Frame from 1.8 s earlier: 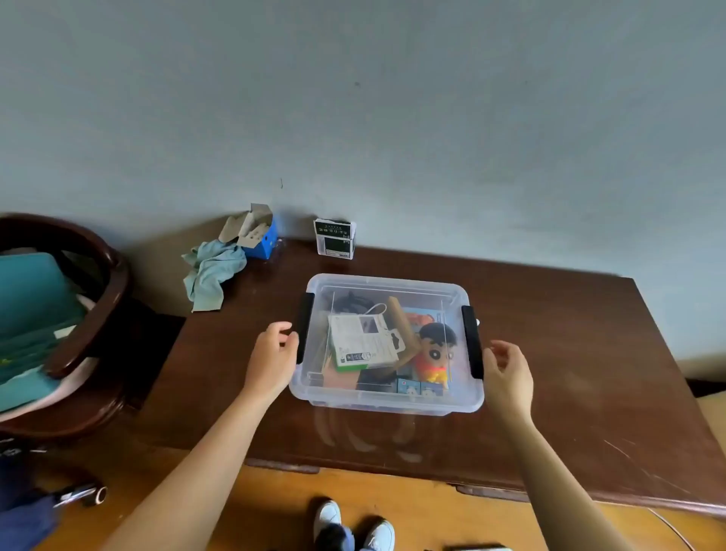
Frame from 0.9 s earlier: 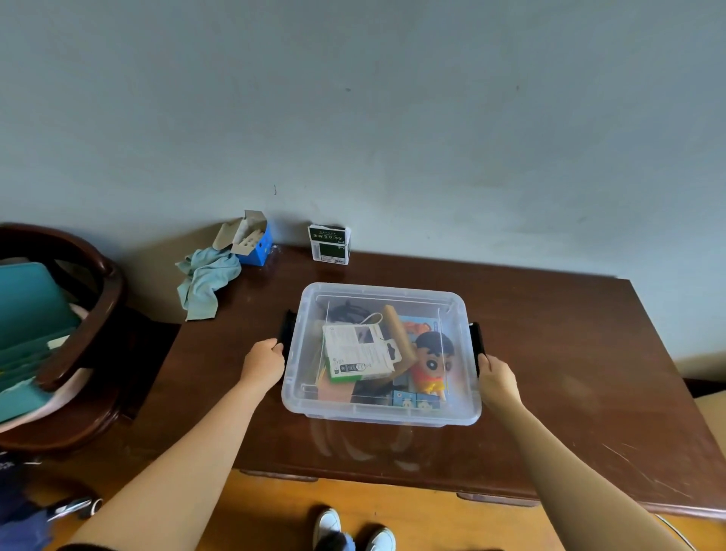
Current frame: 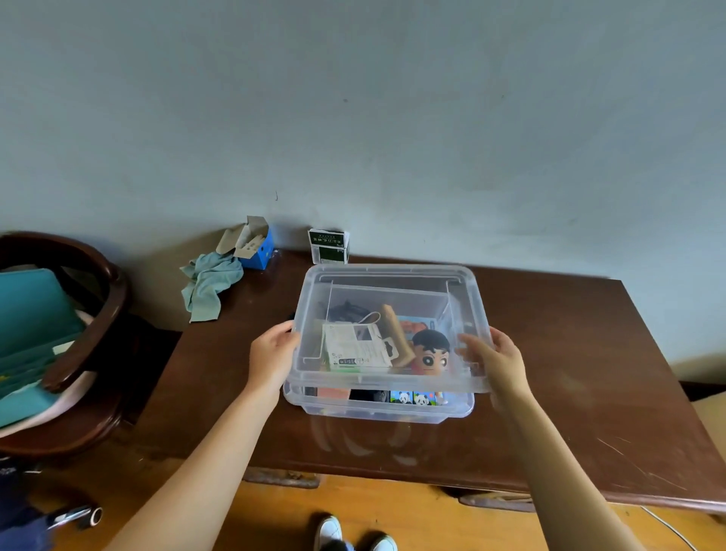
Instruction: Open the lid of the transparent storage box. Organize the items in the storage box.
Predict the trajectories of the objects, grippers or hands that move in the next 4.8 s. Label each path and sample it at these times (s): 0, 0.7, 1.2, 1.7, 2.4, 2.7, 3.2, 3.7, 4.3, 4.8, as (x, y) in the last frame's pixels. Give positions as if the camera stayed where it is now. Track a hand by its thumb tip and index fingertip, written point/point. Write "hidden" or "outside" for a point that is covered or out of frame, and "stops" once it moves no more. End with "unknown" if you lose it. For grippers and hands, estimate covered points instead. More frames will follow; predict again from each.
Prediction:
clear plastic lid: (389, 325) (366, 276) (423, 286) (560, 345) (537, 387) (530, 386) (537, 383) stops
left hand: (297, 333)/(298, 321) (318, 256)/(331, 262) (366, 318)/(383, 288) (493, 364)/(493, 373) (486, 422)/(494, 420) (477, 423)/(472, 397) (518, 419)/(502, 397) (424, 329)/(439, 331) (348, 341)/(350, 329) (362, 367)/(361, 325)
right hand: (461, 338)/(469, 330) (419, 315)/(396, 287) (496, 338)/(485, 340) (642, 413)/(633, 407) (612, 432)/(602, 428) (609, 434)/(595, 418) (606, 406)/(601, 390) (491, 323)/(480, 316) (405, 325)/(401, 325) (392, 328)/(393, 333)

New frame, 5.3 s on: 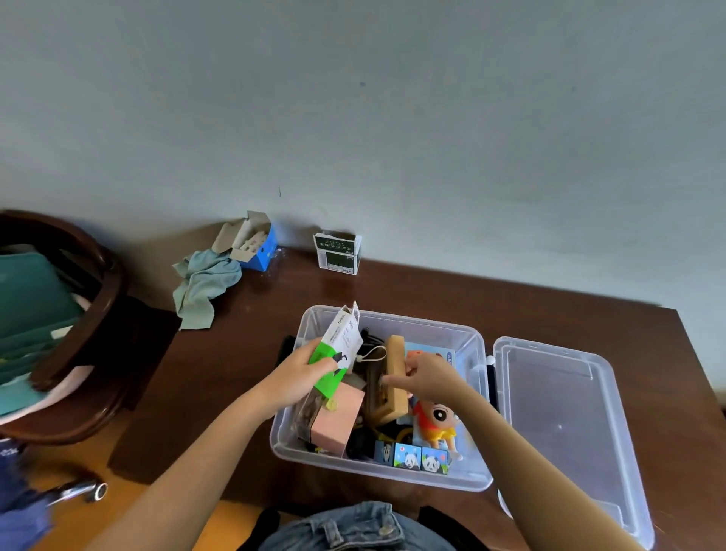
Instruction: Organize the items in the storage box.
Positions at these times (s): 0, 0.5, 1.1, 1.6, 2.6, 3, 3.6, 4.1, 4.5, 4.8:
green and white Belkin box: (338, 349) (342, 371) (347, 417) stops
wooden stand: (391, 379) (390, 380) (404, 390) stops
small white-capped bottle: (490, 360) (490, 360) (490, 360) (486, 364) (472, 334) (472, 338) (466, 341) stops
light blue Q88 box: (430, 356) (430, 356) (430, 356) (430, 356) (443, 361) (444, 361) (444, 366) (433, 379) (415, 355) (342, 401)
left hand: (339, 363)/(345, 350) (324, 357)/(343, 352) (378, 334)/(390, 339) (430, 355)/(425, 358) (421, 370)/(448, 348) (420, 367)/(454, 356) (422, 368)/(444, 352) (407, 382)/(422, 359) (394, 380)/(412, 342) (331, 415)/(356, 360)
right hand: (382, 375)/(410, 383) (388, 382)/(396, 393) (496, 354)/(499, 346) (490, 365)/(482, 355) (476, 328)/(469, 335) (480, 330)/(471, 337) (474, 332)/(466, 340) stops

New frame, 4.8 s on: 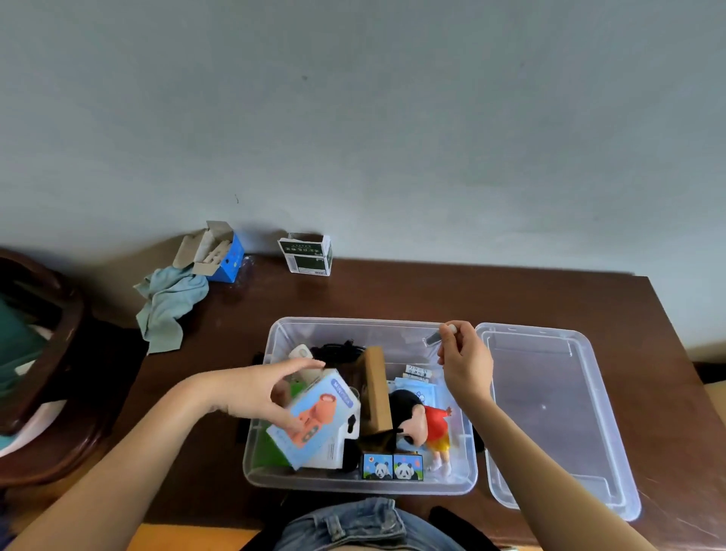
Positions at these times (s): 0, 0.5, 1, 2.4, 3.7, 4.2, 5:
green and white Belkin box: (304, 443) (304, 443) (304, 443) (304, 443) (304, 443) (304, 443) (313, 425)
small white-capped bottle: (440, 334) (439, 335) hidden (417, 355) (426, 352) (421, 357) (421, 357)
light blue Q88 box: (314, 418) (311, 355) (311, 355) (311, 355) (311, 355) (316, 360) (289, 374)
left hand: (305, 433)/(329, 370) (401, 356)/(397, 358) (387, 374)/(416, 363) (408, 357)/(409, 364) (407, 354)/(413, 369) (308, 337)/(326, 334) (318, 340)/(330, 338)
right hand: (448, 326)/(437, 337) (444, 326)/(437, 337) (434, 357)/(423, 355) (421, 374)/(408, 358) (418, 370)/(410, 357) (344, 386)/(349, 395) (322, 381)/(345, 378)

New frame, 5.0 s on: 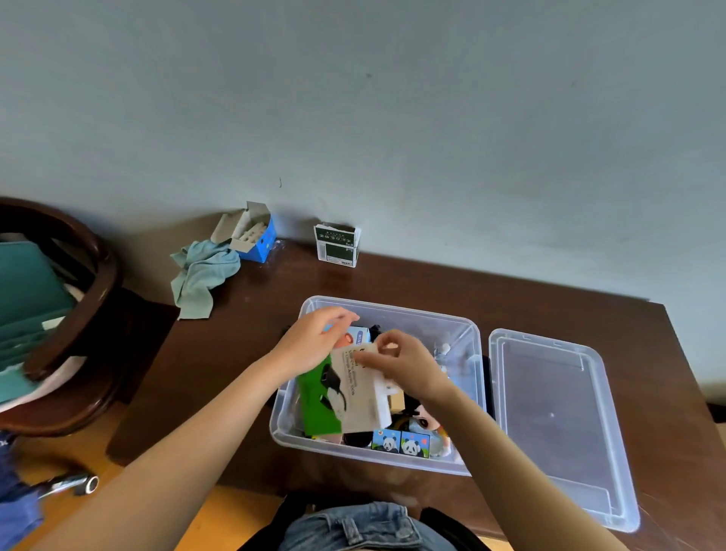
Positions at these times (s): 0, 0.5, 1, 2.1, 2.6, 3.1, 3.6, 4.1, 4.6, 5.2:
green and white Belkin box: (344, 392) (439, 318) (441, 324) (427, 322) (404, 335) (408, 335) (414, 332) (418, 333) (423, 327) (421, 325)
wooden stand: (395, 400) (395, 400) (395, 400) (379, 382) stops
left hand: (350, 318)/(361, 319) (418, 318)/(422, 304) (394, 347)/(394, 338) (393, 343)/(378, 332) (385, 342)/(371, 334) (385, 336)/(372, 324) (393, 317)/(392, 315) (394, 319)/(397, 313) (391, 319)/(392, 321) (395, 327)/(377, 322)
right hand: (353, 354)/(374, 355) (449, 321)/(456, 307) (455, 325)/(459, 319) (448, 324)/(447, 317) (426, 333)/(419, 324) (456, 331)/(452, 317) (428, 358)/(425, 344) (427, 357)/(429, 345) (384, 363)/(382, 367) (418, 362)/(409, 366)

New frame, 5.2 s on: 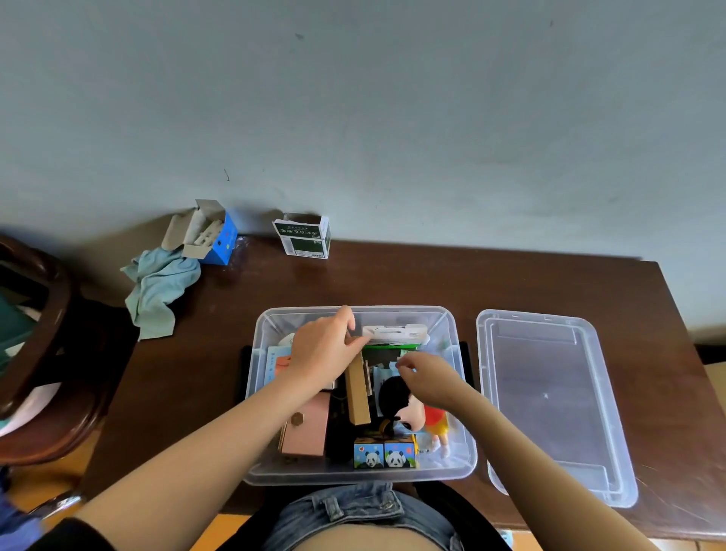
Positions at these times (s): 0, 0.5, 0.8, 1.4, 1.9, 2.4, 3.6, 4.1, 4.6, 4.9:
wooden stand: (357, 389) (346, 389) (350, 397) (350, 397) (370, 408) (346, 408) (347, 396) (347, 404) stops
Shin-chan figurine: (413, 410) (409, 400) (383, 388) (291, 418) stops
blue wet wipe packets: (386, 377) (386, 377) (386, 377) (386, 377) (409, 423) (392, 406) (320, 353) (294, 341) stops
left hand: (370, 330)/(350, 327) (361, 357)/(355, 332) (343, 334)/(349, 325) (335, 338)/(345, 335) (386, 370)/(391, 374) (379, 353)/(369, 361) (288, 336)/(271, 340) (378, 358)/(380, 359) (373, 357)/(379, 335) (374, 357)/(375, 341)
right hand: (400, 362)/(392, 366) (390, 407)/(390, 365) (373, 377)/(378, 333) (414, 371)/(402, 360) (409, 399)/(393, 362) (394, 380)/(397, 371) (354, 353)/(352, 343) (376, 369)/(359, 365) (409, 386)/(395, 353) (407, 364)/(395, 355)

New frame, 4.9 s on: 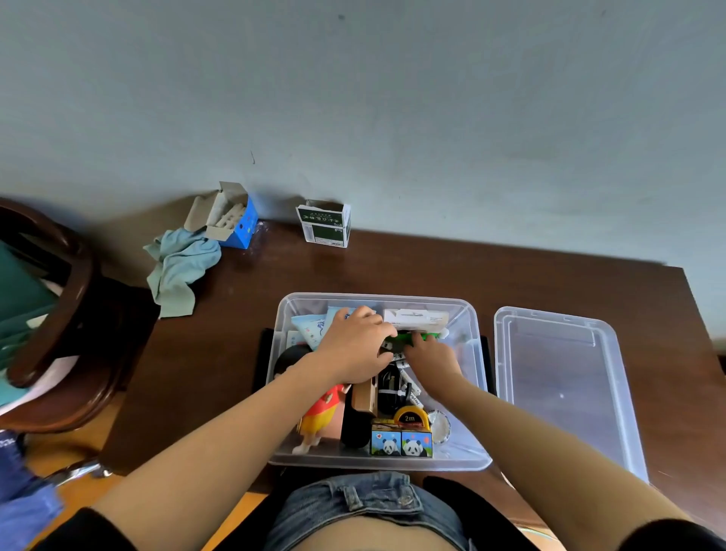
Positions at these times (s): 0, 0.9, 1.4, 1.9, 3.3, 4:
small pack of batteries: (408, 357) (427, 344) stops
left hand: (394, 346)/(395, 331) (395, 347)/(393, 343) stops
right hand: (424, 356)/(411, 346) (416, 366)/(404, 354) (435, 361)/(428, 359) (411, 360)/(396, 346) (438, 362)/(428, 352) (421, 373)/(404, 352)

